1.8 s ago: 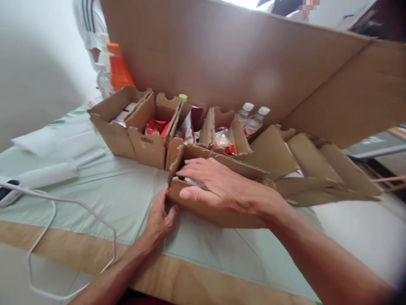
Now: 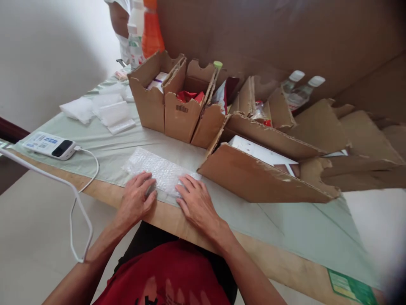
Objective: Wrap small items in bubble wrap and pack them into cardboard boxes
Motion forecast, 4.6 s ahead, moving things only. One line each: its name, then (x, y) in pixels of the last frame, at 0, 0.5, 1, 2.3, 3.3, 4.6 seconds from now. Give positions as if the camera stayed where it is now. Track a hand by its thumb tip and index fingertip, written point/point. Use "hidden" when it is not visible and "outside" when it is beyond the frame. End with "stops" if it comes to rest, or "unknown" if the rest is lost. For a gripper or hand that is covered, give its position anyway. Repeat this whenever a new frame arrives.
bubble wrap strip: (162, 172) (192, 192) (212, 198) (219, 202) (262, 245) (261, 216)
left hand: (155, 188)/(158, 181) (152, 182)/(153, 174) (161, 172)/(164, 160) (177, 170)/(178, 160) (209, 172)/(216, 155) (199, 226)/(209, 217)
right hand: (180, 195)/(176, 190) (235, 210)/(233, 200) (230, 205)/(229, 202) (270, 225)/(268, 213) (224, 268)/(216, 254) (221, 230)/(213, 225)

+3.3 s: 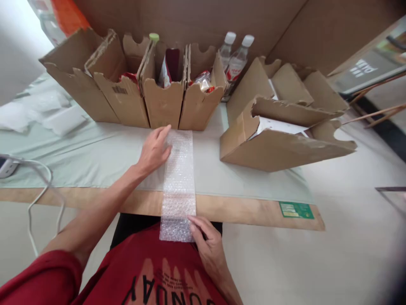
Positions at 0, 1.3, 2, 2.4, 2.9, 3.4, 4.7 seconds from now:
bubble wrap strip: (179, 185) (177, 166) (177, 166) (176, 165) (178, 172) (172, 184) (256, 128)
left hand: (168, 149)/(171, 131) (164, 197)/(170, 187) (163, 190)/(168, 181) (165, 174)/(168, 167) (167, 171)/(169, 164) (166, 182)/(159, 164) (256, 148)/(266, 110)
right hand: (191, 225)/(185, 217) (184, 195)/(178, 194) (182, 188)/(175, 183) (183, 188)/(180, 176) (182, 187)/(182, 174) (182, 191)/(183, 179) (260, 113)/(260, 115)

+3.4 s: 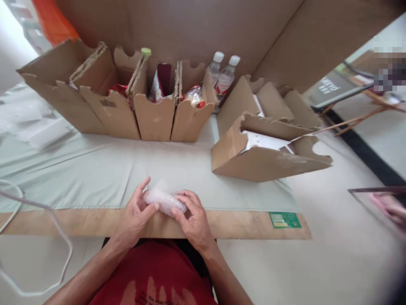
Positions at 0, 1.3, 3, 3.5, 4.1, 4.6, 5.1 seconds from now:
cardboard box holding a white carton: (265, 152) (272, 154) (159, 144) (139, 148) (220, 171) (229, 160) (233, 145)
bubble wrap strip: (164, 201) (246, 142) (125, 128) (85, 132) (188, 180) (212, 178) (223, 160)
left hand: (158, 199)/(150, 178) (246, 163)/(255, 128) unknown
right hand: (175, 208)/(175, 195) (249, 129)/(249, 130) (218, 173)/(217, 154) (195, 183)/(200, 155) (265, 173)/(258, 157) unknown

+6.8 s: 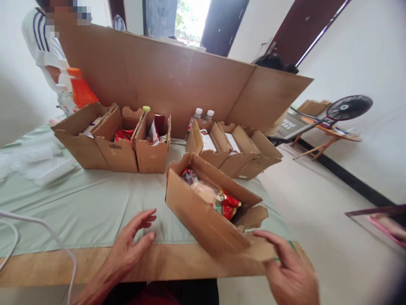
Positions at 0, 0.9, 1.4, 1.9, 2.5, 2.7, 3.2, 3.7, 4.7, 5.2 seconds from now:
cardboard box holding a red snack bag: (213, 208) (199, 179) (241, 180) stops
bubble wrap strip: (52, 169) (52, 169) (52, 169) (52, 169) (40, 164) (37, 158) (40, 163) (33, 146) (152, 208) (149, 208)
bubble wrap sheet: hidden hidden hidden (48, 172) (39, 170) (16, 180) (49, 190) stops
left hand: (152, 230)/(155, 212) (171, 206)/(161, 182) (202, 214)/(199, 186) (110, 214)/(117, 203) (115, 224)/(122, 208) (120, 226)/(125, 209) (123, 227)/(127, 209) (113, 223)/(111, 200) (107, 206)/(100, 200) (131, 215)/(138, 207)
right hand: (261, 240)/(255, 229) (215, 198)/(217, 195) (247, 206)/(257, 201) (181, 214)/(177, 210) (60, 173)/(54, 176) (52, 171)/(47, 170) (55, 169)/(40, 164) (28, 128)/(34, 132) (198, 203)/(196, 202) (150, 209)/(144, 202)

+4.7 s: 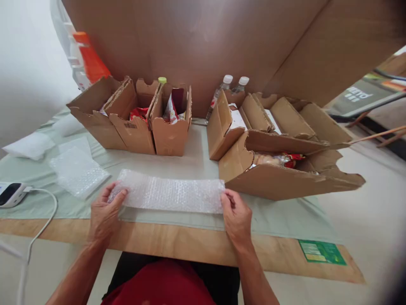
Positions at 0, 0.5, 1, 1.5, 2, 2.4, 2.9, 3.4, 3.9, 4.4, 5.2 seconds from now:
bubble wrap strip: (170, 193) (167, 192) (170, 192) (185, 210) (200, 210) (199, 195) (199, 197) (197, 193) (198, 206) (196, 207) (200, 231)
left hand: (127, 188)/(120, 181) (150, 198)/(156, 191) (135, 197)/(137, 189) (138, 188)/(141, 184) (179, 183)/(190, 173) (181, 227)/(189, 212) (187, 236)/(194, 220) (184, 218)/(187, 209) (184, 218)/(186, 206) (186, 210)/(186, 198) (196, 240)/(203, 226)
right hand: (221, 193)/(219, 191) (168, 195)/(162, 187) (231, 211)/(229, 206) (224, 241)/(230, 223) (196, 271)/(194, 250) (213, 251)/(220, 223) (208, 236)/(200, 232) (206, 231)/(199, 223) (202, 233)/(198, 221) (202, 230)/(199, 218) (203, 240)/(202, 225)

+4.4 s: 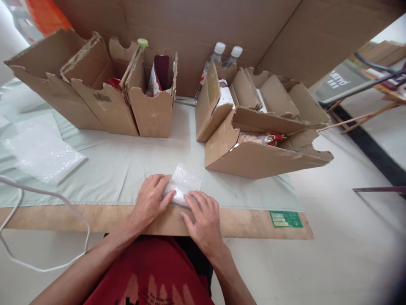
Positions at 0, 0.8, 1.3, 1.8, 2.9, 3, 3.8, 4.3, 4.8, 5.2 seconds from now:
cardboard box holding a red snack bag: (263, 148) (263, 148) (268, 148) (266, 160) (259, 153) (250, 159) (182, 57) (207, 167) (212, 154) (202, 137)
bubble wrap strip: (181, 186) (183, 208) (348, 187) (327, 175) (299, 158) (290, 167) (246, 183) (220, 192) (220, 175) (197, 158)
left hand: (170, 189)/(172, 178) (180, 216)/(187, 203) (245, 159)/(258, 147) (230, 170)/(251, 168) (245, 161)/(227, 130) (232, 170)/(215, 137) unknown
right hand: (186, 207)/(183, 196) (186, 216)/(185, 202) (348, 194)/(343, 184) unknown

